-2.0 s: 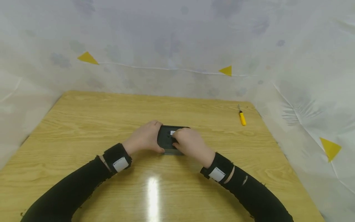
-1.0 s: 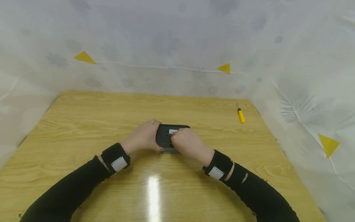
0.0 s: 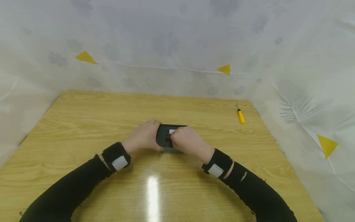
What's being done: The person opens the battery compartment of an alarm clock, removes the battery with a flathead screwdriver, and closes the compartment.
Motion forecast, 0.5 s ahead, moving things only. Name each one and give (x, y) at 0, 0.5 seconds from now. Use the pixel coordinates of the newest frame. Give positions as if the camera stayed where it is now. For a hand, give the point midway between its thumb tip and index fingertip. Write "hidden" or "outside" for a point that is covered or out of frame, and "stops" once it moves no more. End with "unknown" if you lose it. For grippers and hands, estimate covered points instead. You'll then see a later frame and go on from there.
right hand: (178, 142) (182, 134)

